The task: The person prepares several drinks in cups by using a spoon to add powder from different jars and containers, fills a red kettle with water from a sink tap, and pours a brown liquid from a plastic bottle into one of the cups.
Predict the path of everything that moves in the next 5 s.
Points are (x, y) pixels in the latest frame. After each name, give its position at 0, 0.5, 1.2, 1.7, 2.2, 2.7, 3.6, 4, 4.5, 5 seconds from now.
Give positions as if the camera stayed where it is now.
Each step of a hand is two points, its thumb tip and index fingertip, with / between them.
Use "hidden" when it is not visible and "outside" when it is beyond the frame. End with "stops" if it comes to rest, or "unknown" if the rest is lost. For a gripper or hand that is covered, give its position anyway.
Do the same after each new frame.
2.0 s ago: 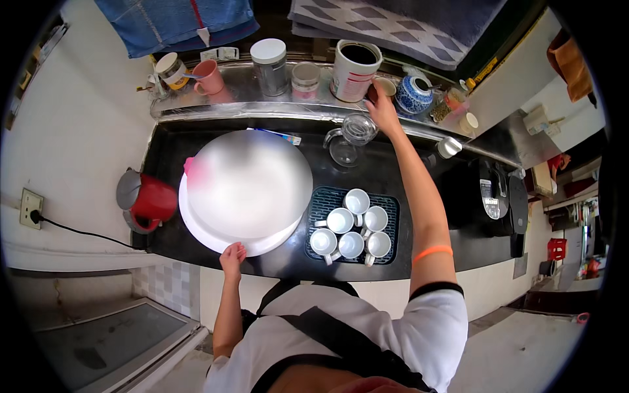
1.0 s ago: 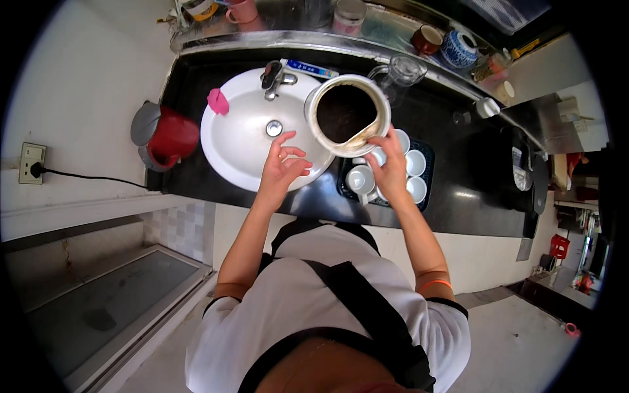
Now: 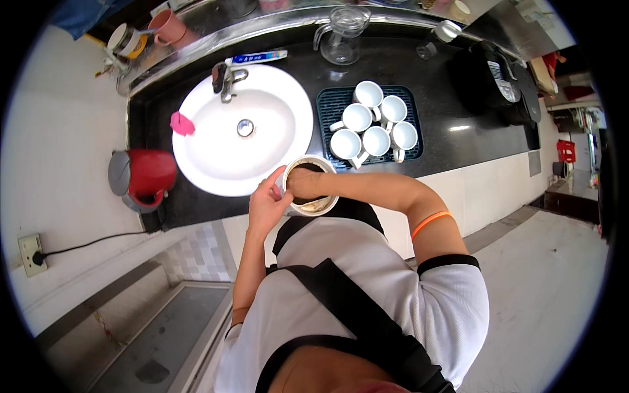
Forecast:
right hand: (297, 195)/(296, 194) (291, 196)/(292, 191) (301, 189)/(298, 187) (308, 196)/(305, 195) (298, 194)/(298, 193) (304, 190)/(300, 187) (339, 148)/(335, 144) (348, 145)/(345, 140) (357, 124)/(356, 123) (358, 119)/(356, 114)

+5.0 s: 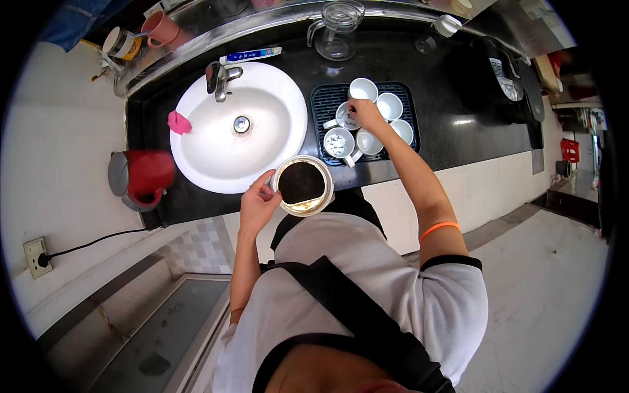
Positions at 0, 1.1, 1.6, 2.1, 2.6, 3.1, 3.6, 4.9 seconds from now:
white tea canister: (303, 186) (301, 182) (302, 182) (304, 180) (311, 182) (315, 182) (312, 180) (312, 176)
right hand: (352, 115)/(350, 109) (371, 93)/(368, 88) (388, 110)/(383, 103) (365, 141)/(358, 136) (316, 187)/(310, 188) (294, 191)/(292, 189) (302, 186)/(300, 184) (393, 133)/(389, 132)

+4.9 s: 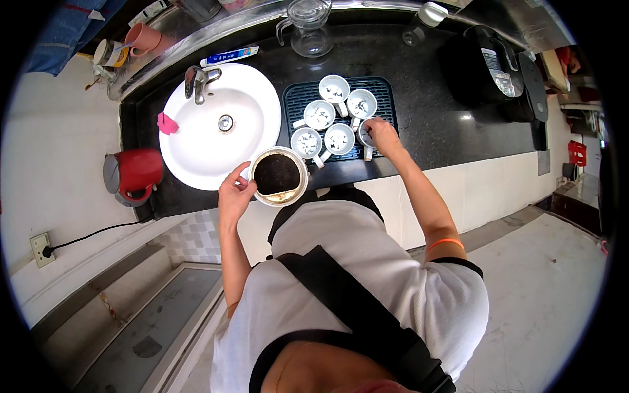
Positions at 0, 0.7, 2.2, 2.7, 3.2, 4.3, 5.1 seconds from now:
white tea canister: (279, 176) (275, 176) (246, 27) outside outside stops
left hand: (253, 185)/(250, 165) (251, 186)/(247, 166) (225, 195)/(229, 191) (289, 277)/(287, 278) (290, 284)/(290, 285) (233, 279)/(233, 282) (147, 199)/(140, 198)
right hand: (372, 130)/(368, 129) (314, 151)/(308, 148) (254, 30)/(260, 10) outside outside (240, 106)/(236, 110) (229, 95)/(226, 98)

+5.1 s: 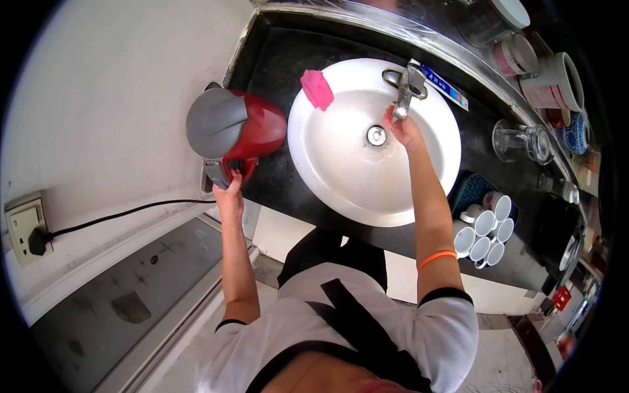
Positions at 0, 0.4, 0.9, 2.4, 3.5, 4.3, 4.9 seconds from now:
red electric kettle: (241, 130) (240, 153) (249, 176) (253, 180) (253, 180) (253, 172) (253, 171)
gray kettle lid: (215, 123) (215, 150) (223, 176) (221, 183) (224, 182) (224, 182) (240, 180)
left hand: (240, 174)/(228, 166) (245, 197)/(234, 190) (273, 225)/(265, 214) (221, 208)/(205, 197) (217, 209)/(199, 197) (270, 215)/(265, 203) (273, 206)/(266, 203)
right hand: (396, 108)/(390, 107) (387, 114)/(382, 119) (389, 106)/(385, 111) (248, 167)/(249, 154) (311, 133)/(313, 114) (332, 126)/(342, 104) (282, 147)/(273, 140)

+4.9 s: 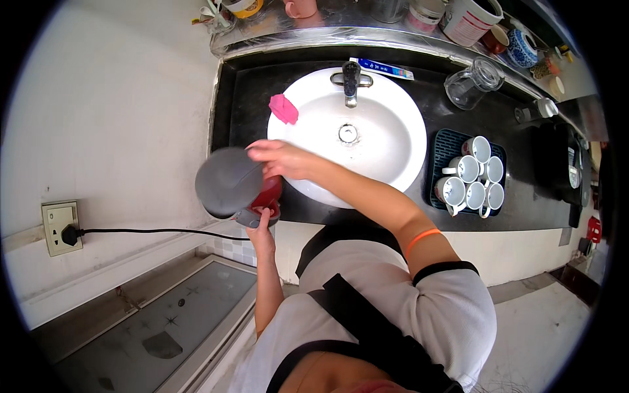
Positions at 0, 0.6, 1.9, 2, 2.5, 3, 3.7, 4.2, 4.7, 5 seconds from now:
red electric kettle: (248, 189) (247, 181) (321, 143) (322, 143) (351, 154) (350, 145) (357, 138) stops
gray kettle lid: (229, 181) (409, 103) (412, 92) stops
left hand: (267, 209)/(262, 209) (254, 211)/(252, 211) (363, 151)/(352, 155) (365, 147)/(356, 150) (389, 137)/(387, 136) (389, 132)/(382, 134) (392, 146)/(380, 144) stops
right hand: (256, 151)/(251, 150) (425, 115)/(424, 115) (346, 116)/(344, 114) (345, 114)/(341, 115) (362, 110)/(361, 123) (361, 110)/(357, 115) (348, 86)/(342, 83) (350, 84)/(345, 80) (349, 84)/(343, 79) (348, 85)/(340, 77)

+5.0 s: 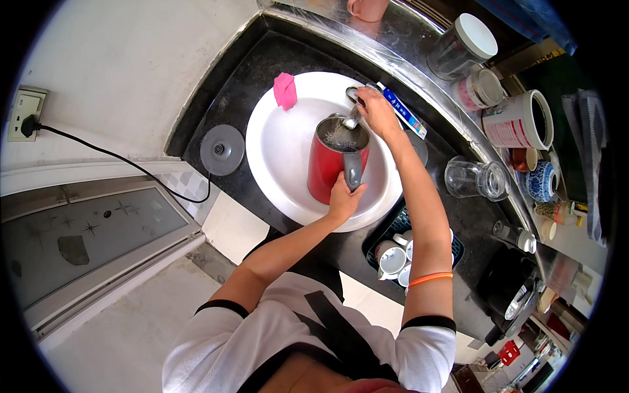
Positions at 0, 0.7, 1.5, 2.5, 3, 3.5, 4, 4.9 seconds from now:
red electric kettle: (338, 160) (338, 159) (338, 160) (337, 161) (333, 165) (319, 171) (219, 143) (193, 141)
left hand: (365, 185)/(356, 177) (364, 184)/(353, 176) (364, 184)/(354, 177) (363, 173)/(355, 171) (373, 176)/(363, 171) (363, 217)/(352, 198) (265, 195)/(254, 178) (227, 188)/(222, 178)
right hand: (360, 106)/(357, 95) (365, 101)/(367, 88) (373, 105)/(365, 86) (357, 128)/(364, 120) (360, 138)/(359, 145) (351, 155)/(347, 140) (244, 139)/(248, 116) (206, 138)/(215, 117)

